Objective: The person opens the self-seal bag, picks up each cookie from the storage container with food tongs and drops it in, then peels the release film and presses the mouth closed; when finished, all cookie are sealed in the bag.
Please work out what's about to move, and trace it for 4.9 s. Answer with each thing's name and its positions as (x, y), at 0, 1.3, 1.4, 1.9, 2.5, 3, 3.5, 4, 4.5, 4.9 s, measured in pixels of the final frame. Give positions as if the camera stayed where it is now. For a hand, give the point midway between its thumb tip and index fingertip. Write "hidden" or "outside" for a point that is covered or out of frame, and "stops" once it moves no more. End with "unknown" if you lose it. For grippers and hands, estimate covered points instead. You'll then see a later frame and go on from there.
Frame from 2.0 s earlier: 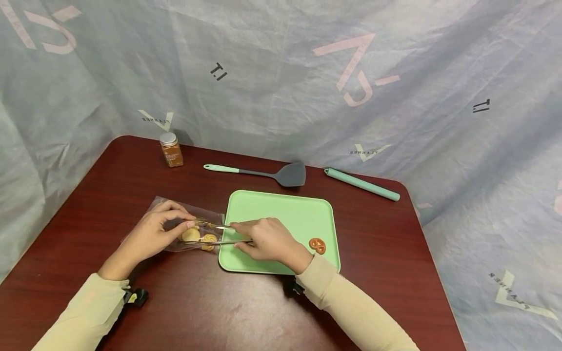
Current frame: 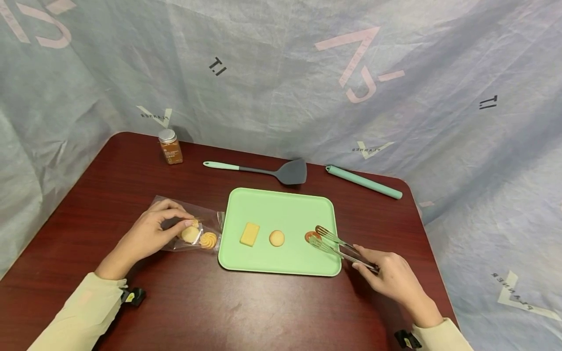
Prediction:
metal food tongs: (343, 250) (342, 249) (342, 249) (342, 248) (341, 247) (339, 247) (336, 245) (305, 235) (250, 228) (232, 228)
brown smiley-face cookie: (313, 238) (312, 236) (312, 236) (310, 235) (310, 235) (310, 234) (306, 233) (275, 226) (218, 226) (201, 229)
right hand: (357, 257) (356, 255) (356, 255) (356, 254) (355, 254) (352, 253) (349, 251) (319, 241) (263, 231) (247, 233)

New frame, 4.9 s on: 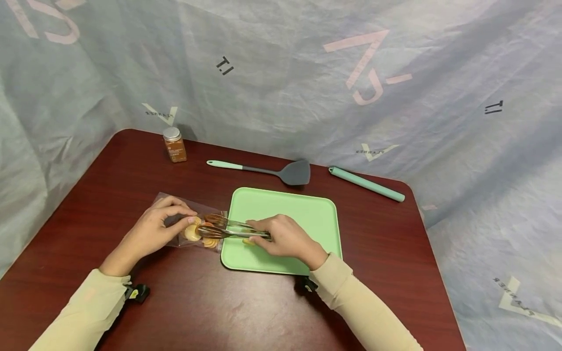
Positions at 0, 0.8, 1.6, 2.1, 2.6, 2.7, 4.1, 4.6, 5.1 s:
metal food tongs: (236, 228) (228, 226) (290, 233) (312, 241) (309, 245) (309, 244) (312, 241) (294, 236) (251, 231)
round golden cookie: (280, 239) (280, 239) (280, 239) (280, 239) (280, 237) (281, 236) (283, 231) (264, 230) (220, 229)
right hand: (250, 233) (241, 229) (299, 238) (324, 247) (320, 250) (321, 250) (324, 246) (306, 242) (265, 235)

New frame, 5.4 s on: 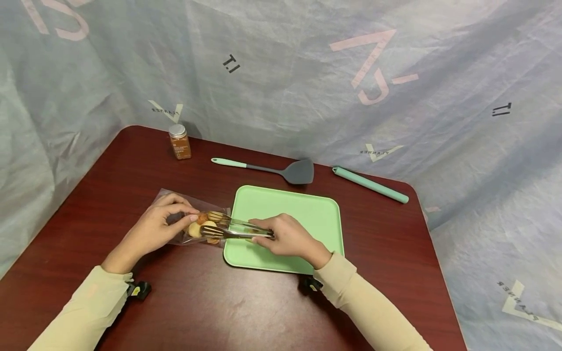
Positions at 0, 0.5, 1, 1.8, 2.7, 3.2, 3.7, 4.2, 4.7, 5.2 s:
metal food tongs: (239, 228) (228, 225) (225, 224) (219, 221) (257, 224) (293, 233) (292, 232) (299, 229) (288, 230) (288, 229)
round golden cookie: (208, 227) (199, 224) (197, 223) hidden hidden hidden hidden hidden hidden hidden
rectangular yellow cookie: (255, 232) (255, 232) (255, 232) (255, 232) (255, 232) (255, 232) (256, 228) (259, 222) stops
right hand: (253, 232) (243, 227) (241, 225) (235, 223) (270, 227) (304, 238) (305, 238) (311, 233) (299, 234) (300, 234)

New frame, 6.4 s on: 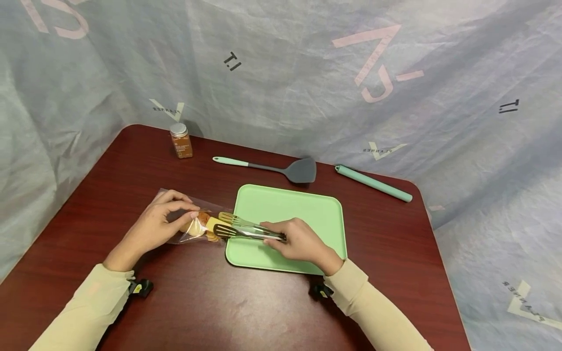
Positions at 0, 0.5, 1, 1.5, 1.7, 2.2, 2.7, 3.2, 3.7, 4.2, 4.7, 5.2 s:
metal food tongs: (251, 230) (230, 226) (215, 219) (208, 218) (208, 218) (238, 224) (295, 213) (369, 234) (369, 243) stops
rectangular yellow cookie: (218, 226) (202, 223) (180, 216) stops
right hand: (264, 234) (246, 229) (233, 222) (225, 220) (225, 220) (254, 228) (307, 223) (376, 239) (374, 243) (368, 250) (366, 226) (290, 209)

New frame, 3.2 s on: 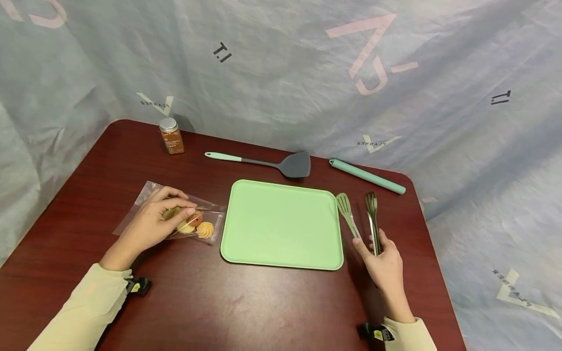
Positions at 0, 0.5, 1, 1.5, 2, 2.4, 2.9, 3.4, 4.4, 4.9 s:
metal food tongs: (364, 228) (364, 236) stops
left hand: (195, 212) (194, 212) (194, 212) (193, 213) (202, 208) (217, 198) (218, 202) (216, 197) (214, 202) (211, 199)
right hand: (371, 233) (369, 236) (363, 244) (361, 220) (285, 205) (251, 207) (236, 210) (222, 201) (220, 204) (226, 204)

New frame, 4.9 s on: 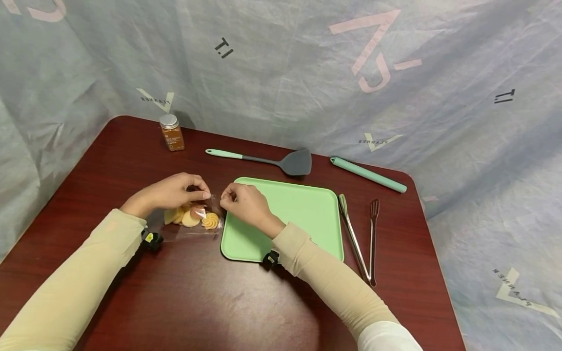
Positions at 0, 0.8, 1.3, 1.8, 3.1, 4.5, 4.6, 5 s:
thin clear release film strip: hidden hidden (216, 201) (224, 225) (232, 274) (293, 278) (291, 278) (289, 275)
left hand: (212, 197) (213, 196) (208, 192) (203, 188) (207, 192) stops
right hand: (226, 201) (216, 197) (226, 201) (239, 226) (257, 311) (328, 280) (326, 278) (304, 254)

